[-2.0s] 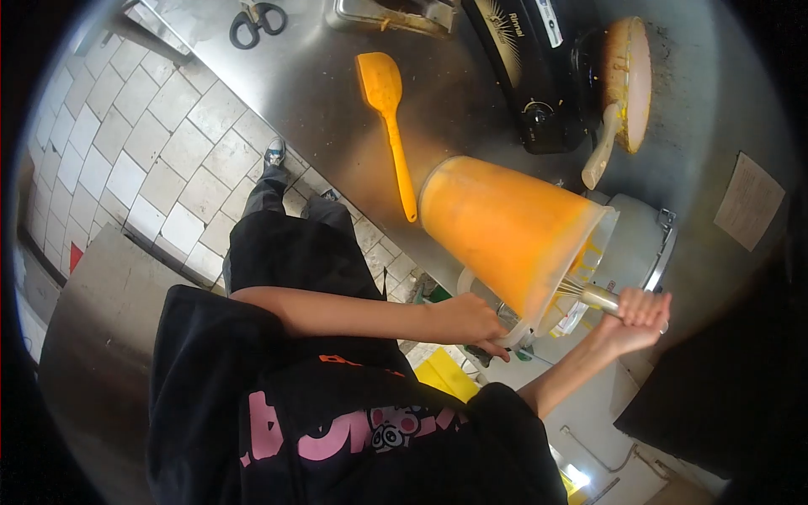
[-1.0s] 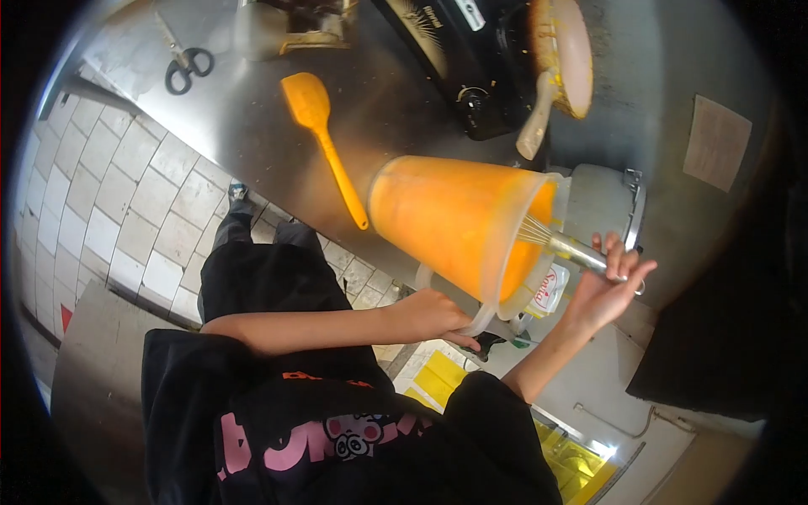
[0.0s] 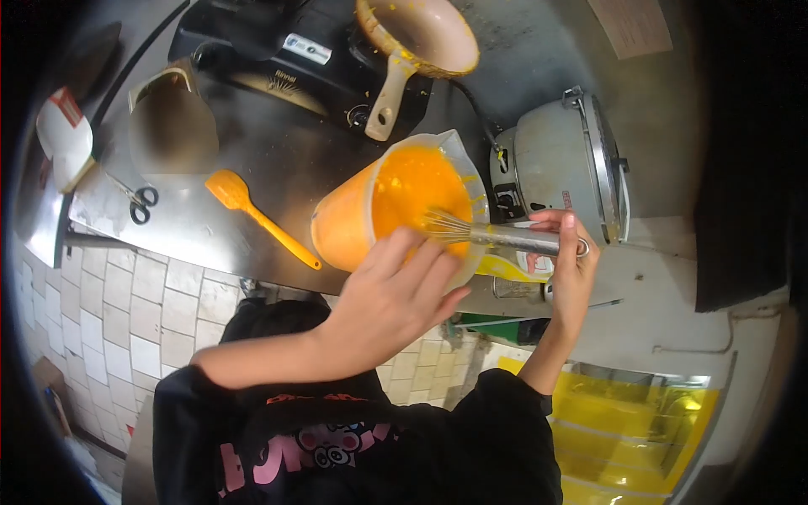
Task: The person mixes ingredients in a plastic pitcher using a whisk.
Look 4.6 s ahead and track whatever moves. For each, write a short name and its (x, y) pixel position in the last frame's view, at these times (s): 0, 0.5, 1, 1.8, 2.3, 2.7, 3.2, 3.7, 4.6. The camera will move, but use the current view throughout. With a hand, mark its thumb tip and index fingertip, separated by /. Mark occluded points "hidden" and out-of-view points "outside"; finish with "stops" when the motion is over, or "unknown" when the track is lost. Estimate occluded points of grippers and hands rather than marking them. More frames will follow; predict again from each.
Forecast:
metal whisk: (486, 234) (495, 249) (520, 235) (440, 235) (428, 234) (405, 243) (399, 241) (396, 229) (391, 223)
left hand: (449, 293)/(445, 262) (513, 267)/(528, 241) (505, 256)/(521, 224) (408, 331)/(399, 314) (408, 335)/(400, 314) (406, 335)/(400, 314) (405, 335)/(401, 310) stops
right hand: (570, 215)/(540, 221) (555, 245)/(569, 257) (587, 226)/(573, 234) (482, 227)/(487, 227) (480, 224)/(487, 237) (461, 227)/(469, 240) (463, 218)/(469, 238) (465, 207)/(467, 228) (442, 196)/(449, 223)

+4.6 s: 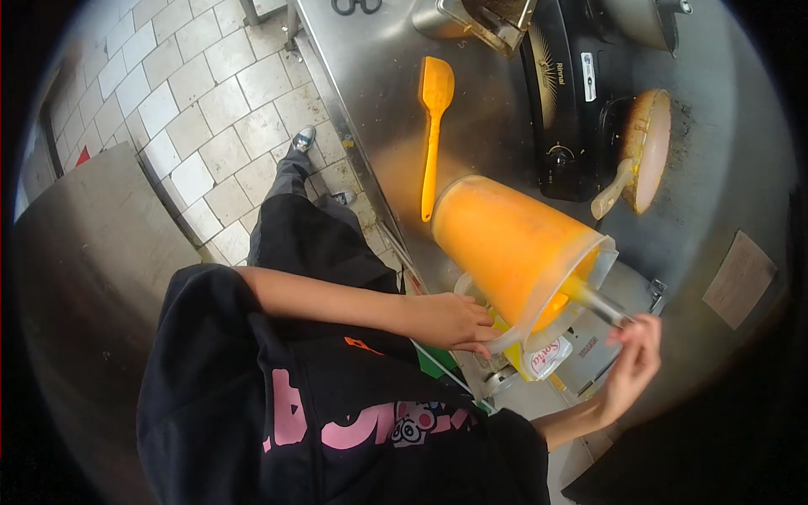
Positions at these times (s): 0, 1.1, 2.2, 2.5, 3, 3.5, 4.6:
metal whisk: (574, 289) (574, 288) (563, 295) (569, 294) (567, 292) (571, 291) (570, 312)
right hand: (626, 317)/(609, 332) (625, 311)/(608, 330) (607, 312)/(595, 328) (606, 311)/(593, 325) (610, 314)/(598, 326) (604, 301)/(589, 314) (617, 347)/(600, 355)

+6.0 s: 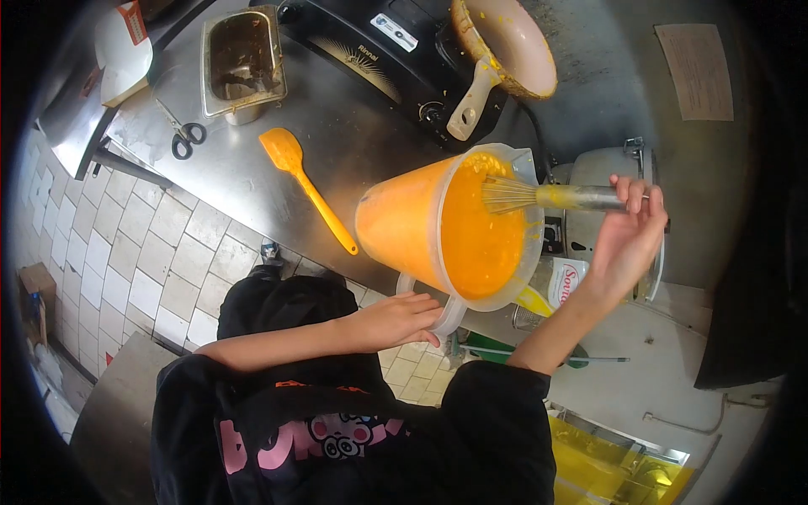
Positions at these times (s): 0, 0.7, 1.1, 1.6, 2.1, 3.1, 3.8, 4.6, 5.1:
metal whisk: (549, 196) (533, 225) (538, 264) (488, 271) (483, 260) (481, 247) (485, 245) (487, 229) (484, 226)
right hand: (659, 189)/(645, 208) (626, 205)/(626, 243) (624, 253)/(621, 288) (572, 262)/(558, 271) (560, 234)/(562, 268) (547, 211)/(536, 230) (542, 199)/(542, 224) (549, 179)/(557, 211) (529, 166)/(524, 187)

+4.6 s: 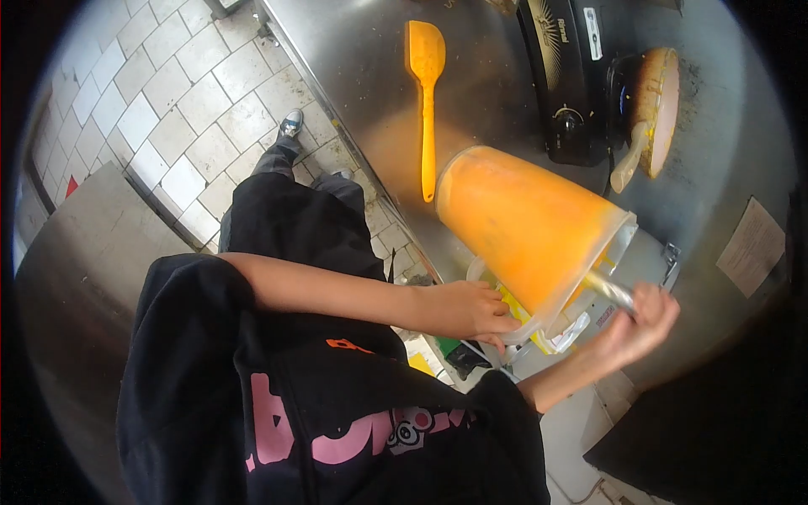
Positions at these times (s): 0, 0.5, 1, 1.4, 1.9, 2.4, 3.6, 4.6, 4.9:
metal whisk: (597, 283) (601, 282) (597, 279) (601, 279) (601, 283) (597, 285) (664, 387) (620, 338) (624, 318)
left hand: (495, 350)/(507, 326) (495, 350)/(506, 326) (494, 350)/(508, 326) (494, 350)/(506, 326) (495, 350)/(508, 326) (496, 352)/(508, 326) (489, 334)/(491, 313) stops
right hand: (665, 288)/(656, 313) (664, 273)/(651, 283) (651, 273)/(644, 301) (657, 272)/(650, 302) (665, 274)/(650, 283) (661, 297)/(653, 314) (695, 381)/(671, 393) (664, 314)/(642, 333) (676, 291)/(653, 307)

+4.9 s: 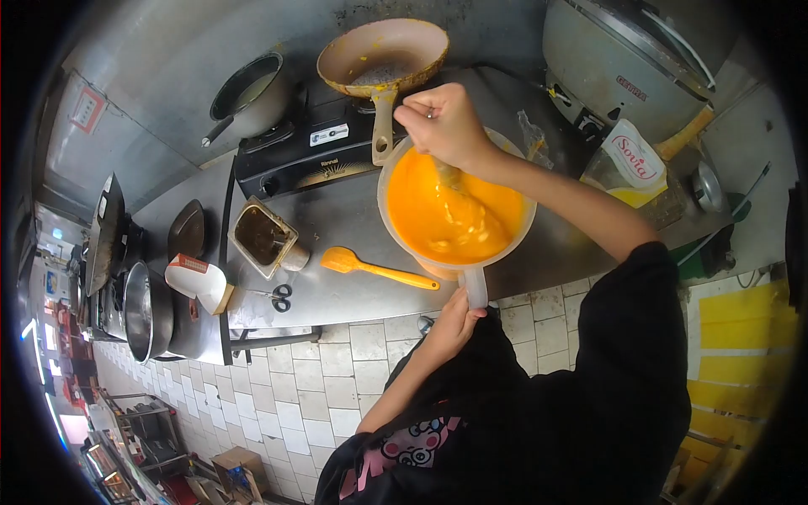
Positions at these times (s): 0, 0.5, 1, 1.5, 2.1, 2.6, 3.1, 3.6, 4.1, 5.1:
metal whisk: (449, 177) (437, 173) (434, 151) (476, 195) (415, 207) (430, 204) (437, 207) (442, 194) (421, 138) (476, 40)
left hand: (484, 306)/(481, 292) (485, 306)/(481, 286) (486, 309)/(482, 285) (488, 311)/(482, 290) (481, 318)/(475, 294) (476, 319)/(471, 294) (480, 318)/(472, 294) (477, 321)/(474, 294) (429, 321)/(415, 294) outside
right hand: (404, 111)/(433, 135) (396, 107)/(423, 129) (408, 79)/(428, 100) (474, 127)/(498, 152) (414, 129)/(431, 154) (411, 132)/(427, 156) (414, 133)/(427, 150) (408, 58)/(416, 79) outside outside

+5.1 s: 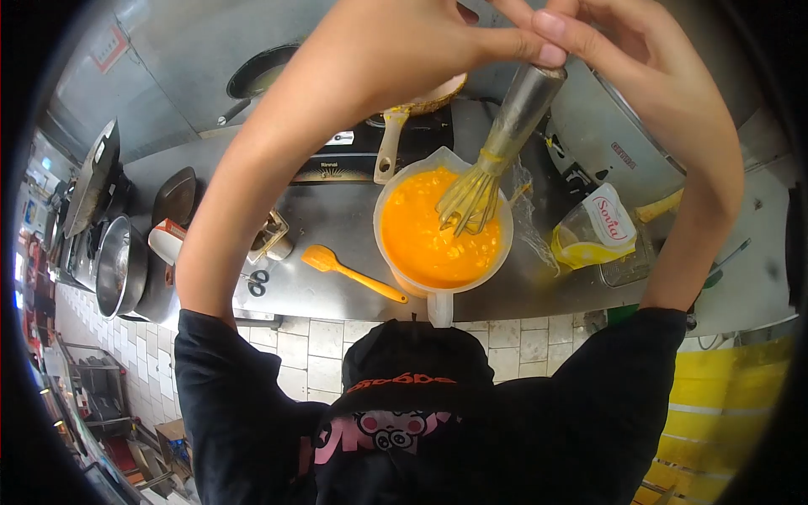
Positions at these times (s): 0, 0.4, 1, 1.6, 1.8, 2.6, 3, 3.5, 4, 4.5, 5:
metal whisk: (496, 154) (516, 141) (536, 122) (472, 112) (453, 124) (493, 268) (514, 318) (553, 285) (512, 220) (508, 228) (505, 210)
left hand: (583, 36)/outside (619, 39)/outside outside outside outside (567, 143)/(555, 66) (618, 190)/(632, 161) (643, 190)/(648, 153) (552, 80)/(554, 68) (557, 97)/(561, 82) (547, 72)/(555, 55)
right hand: (547, 19)/(570, 53) outside/(571, 22) outside (662, 173)/(663, 172) (585, 300)/(586, 309) (441, 444)/(439, 441) (396, 461)/(394, 459) (440, 474)/(437, 471) (426, 469)/(424, 465) (438, 464)/(435, 461) (435, 459)/(434, 457)

